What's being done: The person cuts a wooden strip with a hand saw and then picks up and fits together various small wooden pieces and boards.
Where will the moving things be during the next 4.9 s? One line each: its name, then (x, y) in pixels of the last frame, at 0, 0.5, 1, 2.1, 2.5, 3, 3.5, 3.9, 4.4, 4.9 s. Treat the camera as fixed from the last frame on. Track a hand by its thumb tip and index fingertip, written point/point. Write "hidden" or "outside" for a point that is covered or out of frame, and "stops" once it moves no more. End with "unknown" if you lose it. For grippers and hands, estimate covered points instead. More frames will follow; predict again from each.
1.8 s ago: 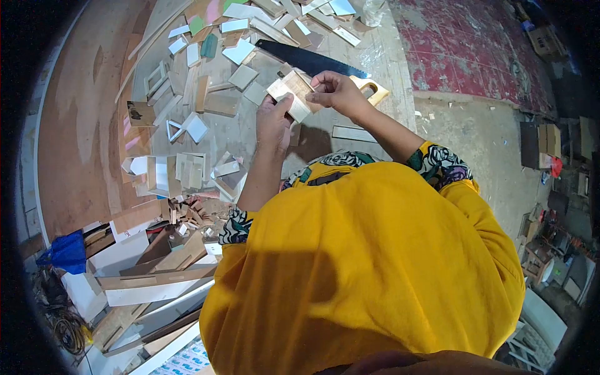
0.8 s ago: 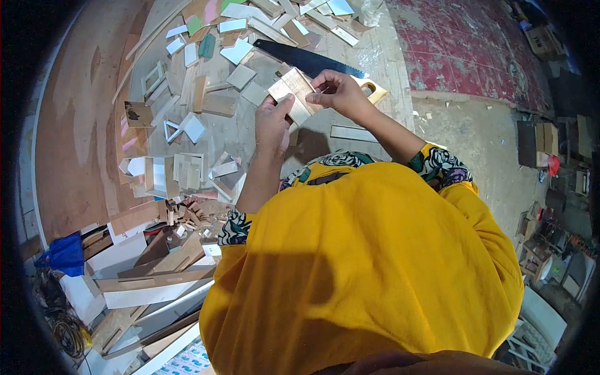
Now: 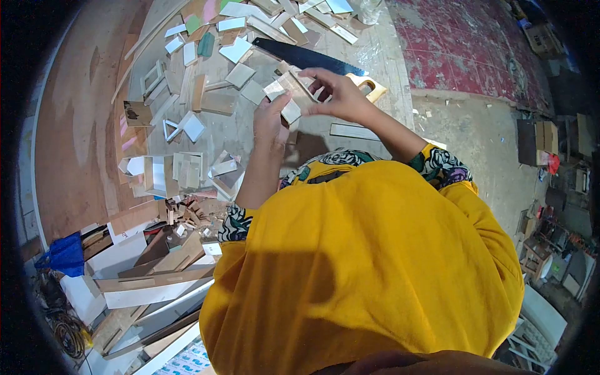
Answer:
small pale wooden board: (282, 102) (282, 102) (249, 115) (292, 124) (292, 123) (296, 126) (293, 118) (295, 121) (291, 119) (287, 117)
small tan wooden board: (299, 92) (300, 91) (263, 102) (308, 121) (308, 120) (313, 121) (310, 116) (312, 118) (309, 115) (304, 116)
short wooden piece: (292, 134) (292, 134) (292, 134) (292, 92) (288, 93) (289, 97) (293, 87) (296, 92) (312, 87) (303, 96)
left hand: (287, 92)/(287, 83) (288, 91)/(288, 80) (255, 109)/(253, 100) (299, 122)/(302, 114) (300, 118)/(301, 111) (303, 116)/(304, 109) (302, 112)/(303, 105) (303, 116)/(303, 110) (299, 115)/(300, 107) (292, 110)/(290, 100)
right hand: (307, 105)/(306, 74) (312, 120)/(299, 81) (301, 114)/(290, 82) (304, 86)/(298, 83) (306, 91)/(298, 85) (311, 101)/(302, 95) (311, 85)/(300, 80) (315, 93)/(298, 87) (317, 87)/(310, 80) (297, 108)/(292, 103)

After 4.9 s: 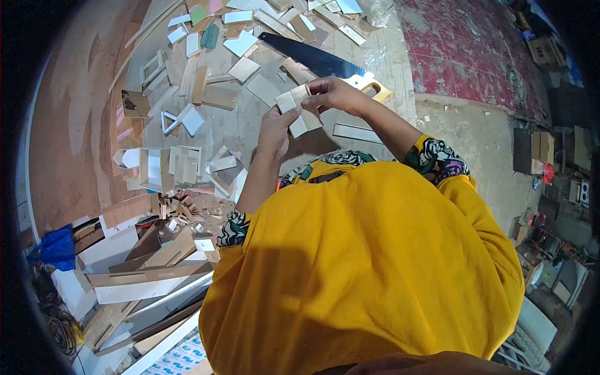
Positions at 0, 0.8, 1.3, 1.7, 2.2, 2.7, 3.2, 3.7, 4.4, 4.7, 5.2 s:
long pale wooden strip: (375, 136) (375, 136) (375, 136) (375, 136) (375, 136) (375, 136) (375, 136) (375, 136) (403, 138) (404, 133) (337, 50)
small pale wooden board: (292, 114) (282, 123) (303, 113) (297, 81) (291, 84) (282, 89) (327, 94) (327, 94) (327, 94) (327, 94) hidden
small tan wooden board: (310, 114) (329, 101) (309, 97) (316, 74) (314, 77) (324, 89) (352, 111) (353, 132) (354, 109) (367, 104) (364, 101)
left hand: (299, 108)/(297, 97) (281, 122)/(281, 109) (303, 110)/(304, 101) (288, 87)/(285, 75) (275, 87)/(279, 81) (275, 87)/(277, 81) (311, 112)/(311, 109) (339, 140)/(342, 123) (340, 135)/(339, 119) (343, 134)/(349, 125) (329, 100)/(333, 94)
right hand: (304, 106)/(299, 100) (335, 111)/(337, 104) (304, 99)/(302, 91) (322, 74)/(325, 73) (323, 80)/(316, 79) (323, 94)/(320, 97) (362, 110)/(358, 103) (365, 132)/(367, 129) (363, 113)/(363, 113) (374, 111)/(375, 110) (372, 115)/(374, 97)

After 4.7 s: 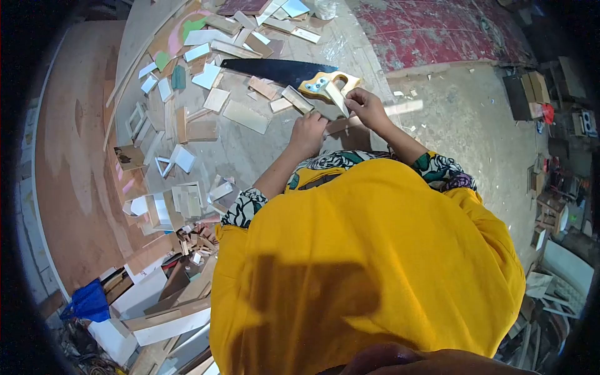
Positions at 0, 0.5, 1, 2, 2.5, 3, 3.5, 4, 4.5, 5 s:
long pale wooden strip: (377, 115) (275, 60) (205, 57) (195, 68) (198, 71) (209, 62) (212, 56) (210, 48) (251, 51) (262, 47)
small tan wooden board: (337, 98) (326, 97) (269, 96) (258, 97) (256, 98) (269, 102) (268, 104) (264, 108) (274, 111) (277, 120)
left hand: (323, 133)/(326, 123) (293, 107)/(297, 100) (246, 94)/(268, 72) (240, 88)/(252, 73) (239, 89)/(251, 76) (254, 88)/(263, 73) (255, 88)/(268, 75) (256, 94)/(267, 77) (260, 95)/(283, 91) (264, 100)/(292, 109)
right hand: (345, 102)/(346, 101) (337, 109)/(334, 90) (284, 105)/(279, 83) (284, 97)/(274, 93) (288, 117)/(266, 73) (291, 120)/(258, 69) (289, 125)/(261, 69) (284, 103)/(267, 75) (289, 84)/(271, 67) (283, 100)/(263, 86)

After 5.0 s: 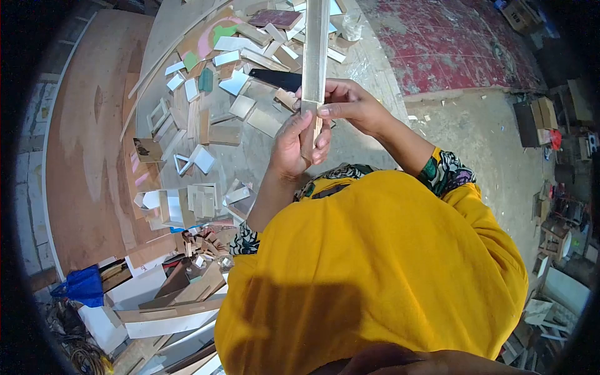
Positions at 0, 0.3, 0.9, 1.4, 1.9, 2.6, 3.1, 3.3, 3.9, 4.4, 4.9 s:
long pale wooden strip: (315, 61) (270, 70) (262, 82) (260, 70) (258, 60) (264, 63) (270, 74) (265, 76) (255, 65) (264, 49) (321, 53)
small tan wooden board: (310, 129) (296, 116) (289, 115) (298, 112) (300, 111) (302, 113) (293, 109) (292, 107) (290, 103) (293, 104) (309, 121)
left hand: (300, 110)/(324, 121) (283, 96)/(300, 93) (273, 97)/(287, 96) (285, 96)/(297, 89) (290, 99)/(295, 88) (289, 99)/(293, 87) (277, 92)/(293, 89) (275, 93)/(293, 89) (274, 92)/(293, 86) (285, 94)/(299, 87) (310, 109)/(322, 106)
right hand: (319, 111)/(300, 97) (315, 94)/(302, 86) (309, 129)/(297, 112) (317, 126)/(293, 82) (319, 129)/(289, 82) (317, 130)/(291, 84) (311, 132)/(293, 86) (308, 131)/(295, 89) (305, 130)/(293, 87) (311, 137)/(303, 97) (322, 115)/(301, 96)

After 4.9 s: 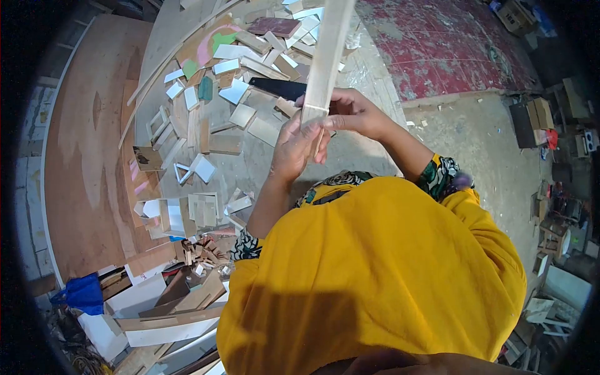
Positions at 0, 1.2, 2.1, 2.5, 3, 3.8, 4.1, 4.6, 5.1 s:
hand saw with yellow handle: (292, 91) (292, 91) (292, 91) (292, 91) (292, 91) (328, 105) (327, 122) (381, 244) (376, 285)
long pale wooden strip: (324, 64) (331, 105) (370, 165) (368, 166) (369, 165) (379, 165) (376, 166) (380, 163) (382, 177)
small tan wooden board: (313, 131) (304, 161) (322, 169) (322, 170) (322, 169) (338, 169) (338, 168) (338, 169) (340, 182)
left hand: (314, 120)/(325, 116) (307, 159)/(306, 161) (298, 154)/(301, 154) (307, 170)/(305, 167) (309, 172)/(303, 166) (330, 179)/(328, 169) (330, 178)/(329, 165) (329, 178)/(329, 168) (332, 188)/(332, 181)
right hand: (326, 125)/(305, 106) (328, 159)/(326, 148) (340, 171)/(340, 164) (337, 177)/(338, 168) (336, 177)/(335, 163) (356, 129)/(354, 122) (352, 133)/(355, 123) (380, 234)/(383, 235) (364, 257)/(368, 258)

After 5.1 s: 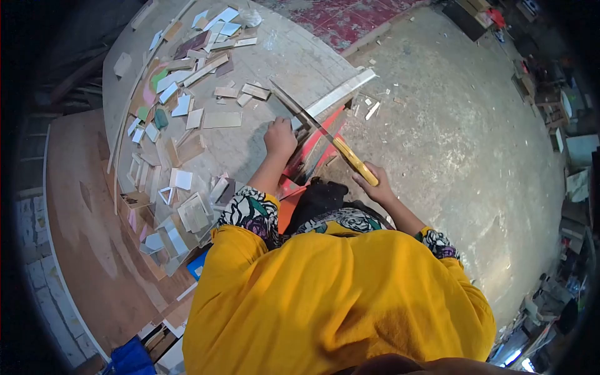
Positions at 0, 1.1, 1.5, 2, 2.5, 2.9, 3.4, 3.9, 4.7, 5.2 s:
hand saw with yellow handle: (326, 134) (322, 146) (320, 143) (319, 144) (326, 139) (325, 141) (322, 143) (327, 136) (322, 141) (321, 138)
right hand: (354, 175)/(360, 175) (345, 185)/(354, 186) (343, 190)/(348, 187) (336, 192)/(340, 190) (348, 181)/(349, 182) (347, 185)/(349, 186) (340, 187)/(348, 189) (345, 183)/(349, 185) (344, 184)/(348, 183) (343, 178)/(350, 181)

